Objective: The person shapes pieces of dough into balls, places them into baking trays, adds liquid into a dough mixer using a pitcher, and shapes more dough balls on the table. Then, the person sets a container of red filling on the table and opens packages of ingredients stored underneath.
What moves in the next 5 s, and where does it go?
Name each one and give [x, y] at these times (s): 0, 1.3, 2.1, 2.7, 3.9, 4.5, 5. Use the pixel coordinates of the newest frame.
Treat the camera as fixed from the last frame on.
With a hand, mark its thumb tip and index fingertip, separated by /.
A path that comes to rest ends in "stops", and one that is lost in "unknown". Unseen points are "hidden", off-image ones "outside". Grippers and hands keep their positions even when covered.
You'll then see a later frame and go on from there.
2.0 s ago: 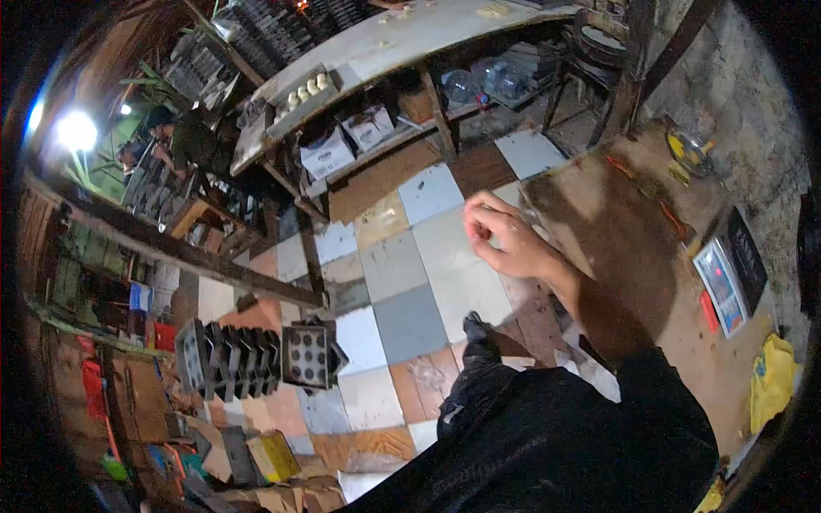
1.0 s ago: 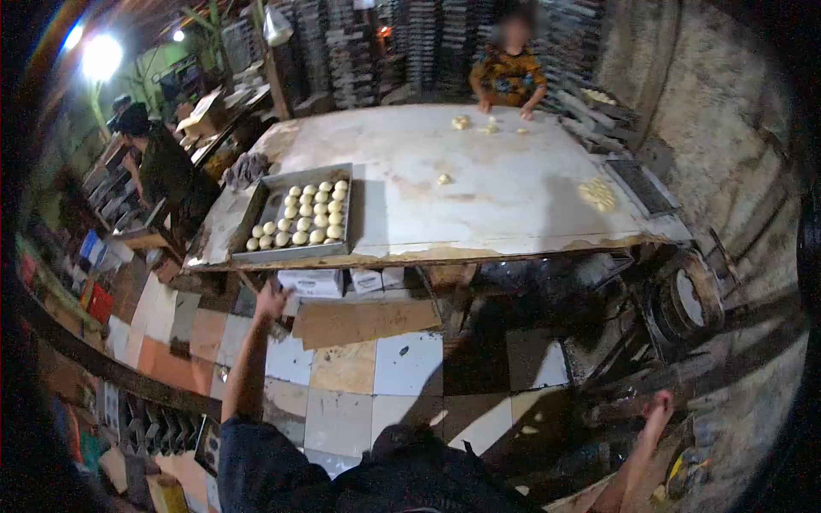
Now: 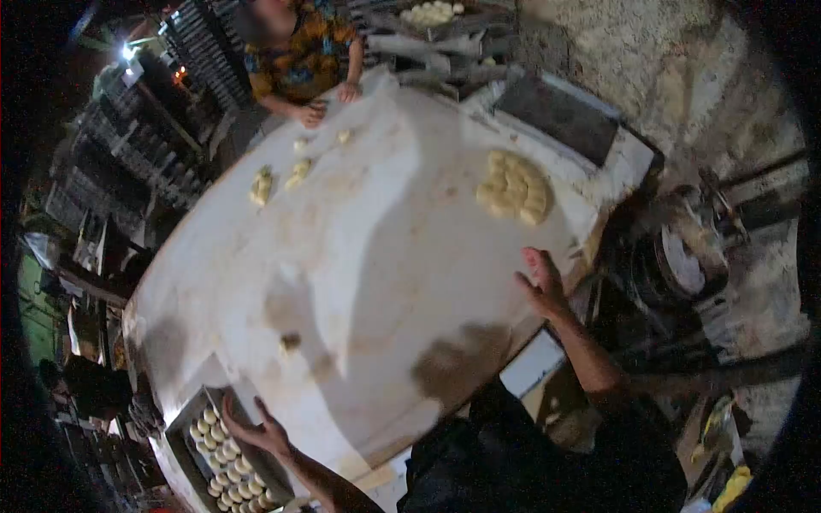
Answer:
scored slab of dough: [513, 187] [408, 204] [404, 226] stops
dough ball: hidden hidden [325, 349] [308, 477] [311, 380] hidden hidden
dough ball: hidden hidden hidden [332, 452] [378, 353] [398, 337] [387, 343]
left hand: [255, 396]/[225, 397] [385, 224]/[379, 220] [319, 346]/[310, 347] [312, 475]/[297, 481] [321, 373]/[308, 368] [323, 405]/[316, 403] [316, 428]/[309, 419]
right hand: [518, 269]/[527, 248] [424, 153]/[411, 138] [479, 286]/[482, 284] [328, 455]/[335, 437] [373, 352]/[371, 345] [385, 334]/[384, 330] [377, 348]/[380, 343]

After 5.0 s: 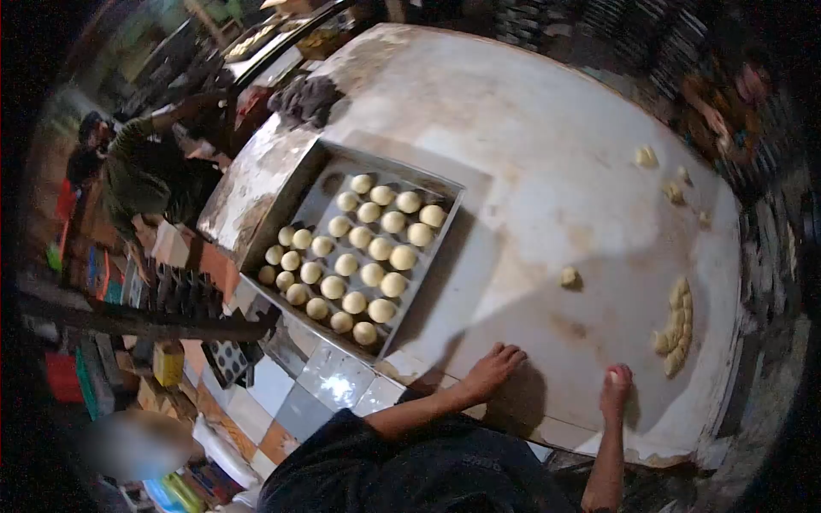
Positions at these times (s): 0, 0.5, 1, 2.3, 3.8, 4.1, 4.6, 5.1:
dough ball: hidden [303, 238] [315, 223] [315, 223] [315, 223] [315, 223] [315, 223] hidden
dough ball: [616, 377] [329, 214] hidden hidden hidden hidden hidden hidden
dough ball: hidden hidden hidden [549, 358] hidden hidden [349, 210] [283, 208]
dough ball: hidden hidden hidden [557, 382] [595, 395] [626, 351] [587, 353] [335, 197]
left hand: [516, 360]/[524, 349] [300, 211]/[298, 201] [406, 189]/[400, 161] [557, 364]/[561, 351] [541, 347]/[542, 344] [548, 295]/[544, 284] [351, 224]/[351, 209] [284, 205]/[269, 182]
right hand: [607, 370]/[610, 369] [326, 215]/[325, 198] [552, 285]/[558, 283] [569, 382]/[571, 381] [595, 387]/[600, 385] [631, 339]/[635, 338] [588, 337]/[583, 341] [333, 209]/[330, 194]

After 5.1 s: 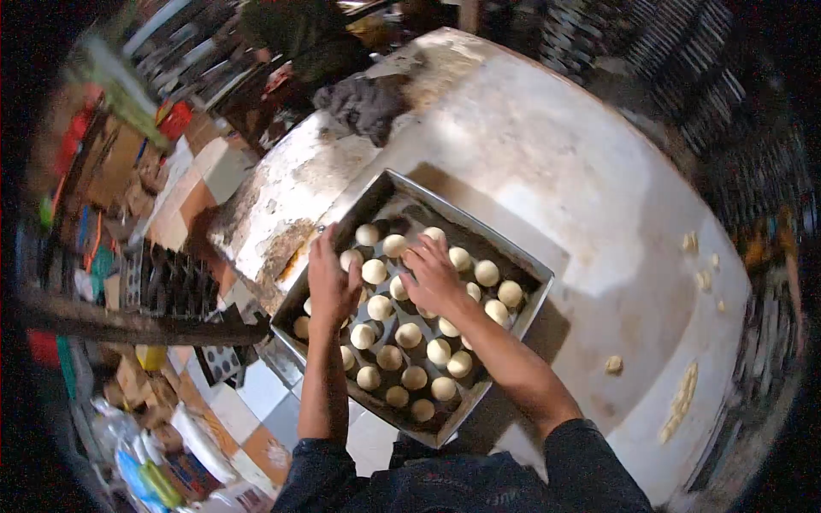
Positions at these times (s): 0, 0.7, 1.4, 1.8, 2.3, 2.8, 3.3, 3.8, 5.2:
dough ball: hidden hidden [658, 367] [627, 444] [639, 389] [546, 438] [576, 413] [591, 406] [379, 238]
dough ball: hidden hidden hidden [631, 467] [633, 464] [620, 467] [622, 450] [621, 443] [438, 242]
left hand: [352, 256]/[334, 223] [676, 376]/[675, 366] [664, 369]/[655, 363] [638, 439]/[631, 436] [640, 398]/[648, 380] [560, 441]/[554, 430] [587, 412]/[587, 406] [598, 402]/[599, 396] [393, 244]/[380, 199]
right hand: [408, 266]/[408, 249] [636, 468]/[637, 470] [630, 467]/[633, 469] [645, 471]/[652, 468] [637, 466]/[644, 462] [625, 463]/[628, 462] [623, 443]/[627, 443] [626, 434]/[629, 433] [430, 254]/[436, 228]

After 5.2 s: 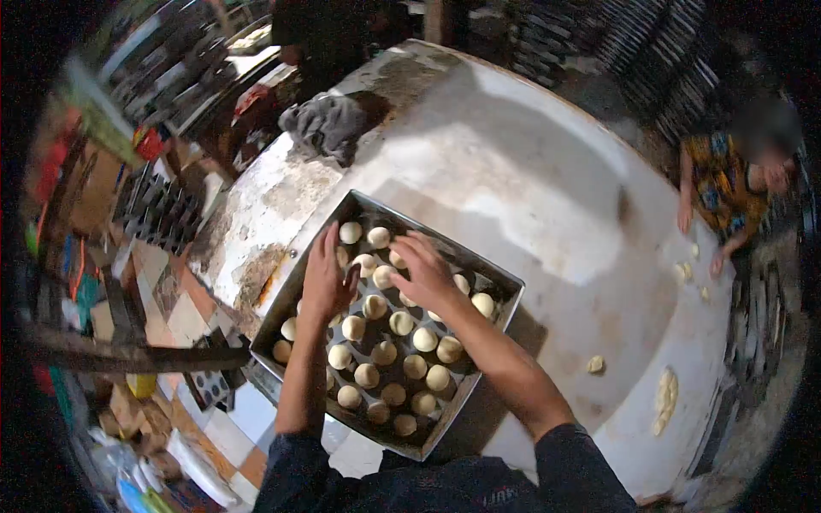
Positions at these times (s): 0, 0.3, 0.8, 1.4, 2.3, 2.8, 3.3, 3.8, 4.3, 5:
dough ball: hidden hidden hidden [643, 371] [558, 469] [573, 444] [614, 438] [581, 431] hidden hidden
dough ball: hidden hidden hidden hidden [568, 458] [576, 457] [622, 421] [619, 424] [611, 432] [600, 443]
left hand: [353, 263]/[337, 219] [557, 372]/[576, 343] [666, 383]/[675, 372] [646, 380]/[642, 369] [567, 471]/[565, 457] [579, 444]/[576, 437] [613, 442]/[615, 436] [588, 428]/[588, 420] [529, 409]/[535, 395] [588, 412]/[589, 403]
right hand: [392, 270]/[396, 244] [631, 393]/[632, 394] [632, 463]/[633, 465] [630, 463]/[633, 464] [576, 464]/[587, 458] [633, 457]/[630, 458] [627, 431]/[636, 413] [625, 422]/[631, 417] [608, 463]/[616, 457] [607, 438]/[613, 436]

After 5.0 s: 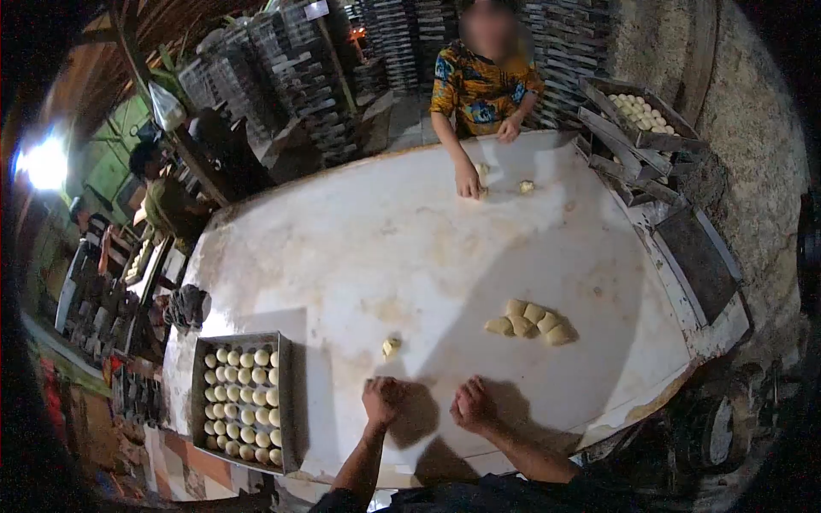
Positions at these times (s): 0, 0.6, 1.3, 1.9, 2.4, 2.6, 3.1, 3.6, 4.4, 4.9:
dough ball: hidden hidden [199, 446] [215, 361] hidden hidden hidden hidden hidden hidden
dough ball: [460, 407] [466, 404] [183, 360] hidden hidden hidden hidden hidden hidden hidden
dough ball: hidden hidden hidden hidden hidden [516, 324] [459, 360] [350, 435] [389, 416] hidden
dough ball: hidden hidden hidden hidden hidden hidden [513, 354] [377, 431] [451, 423] [462, 410]
left hand: [400, 388]/[393, 380] [378, 408]/[378, 393] [199, 446]/[197, 440] [223, 368]/[218, 366] [490, 336]/[486, 320] [529, 319]/[517, 318] [473, 366]/[469, 356] [357, 433]/[360, 424] [404, 412]/[388, 402] [383, 402]/[380, 396]
right hand: [458, 399]/[461, 394] [460, 400]/[460, 398] [181, 364]/[175, 353] [410, 378]/[410, 374] [530, 400]/[535, 396] [533, 391]/[539, 386] [515, 359]/[514, 338] [364, 430]/[382, 424] [443, 417]/[451, 410] [461, 401]/[464, 397]

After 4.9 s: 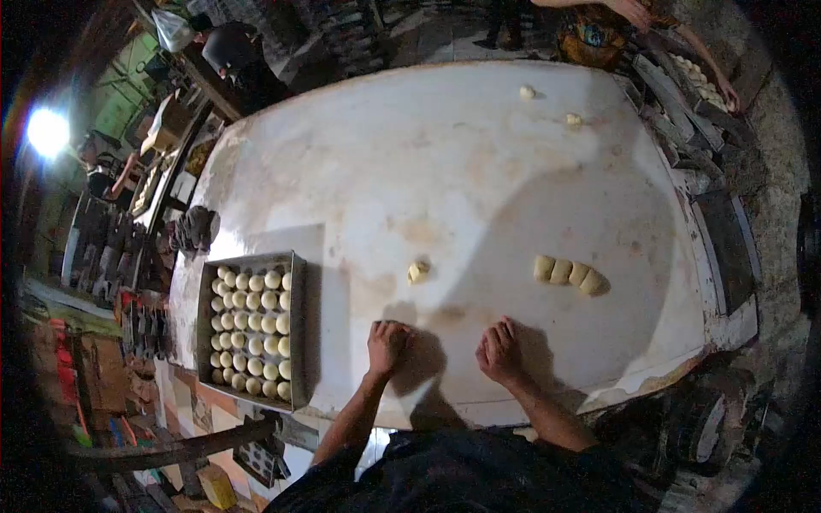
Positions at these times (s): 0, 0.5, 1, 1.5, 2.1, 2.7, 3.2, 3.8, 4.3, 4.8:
small dough lump: [418, 271] [418, 271] [381, 268] [368, 349] [399, 307] [426, 270] stops
dough ball: [489, 349] [487, 307] hidden hidden hidden hidden hidden hidden hidden hidden
left hand: [404, 332]/[402, 326] [374, 317]/[375, 307] [281, 348]/[283, 338] [342, 355]/[347, 347] [437, 353]/[443, 351] [349, 409]/[354, 405] [357, 425]/[358, 420] [382, 353]/[378, 343] [379, 338]/[374, 332] [366, 323]/[362, 315]
right hand: [488, 338]/[493, 335] [481, 297]/[486, 294] [374, 271]/[381, 274] [349, 354]/[359, 349] [494, 338]/[501, 339] [360, 407]/[361, 398] [369, 404]/[378, 405] [507, 361]/[517, 353] [515, 330]/[519, 326] [514, 306]/[517, 304]

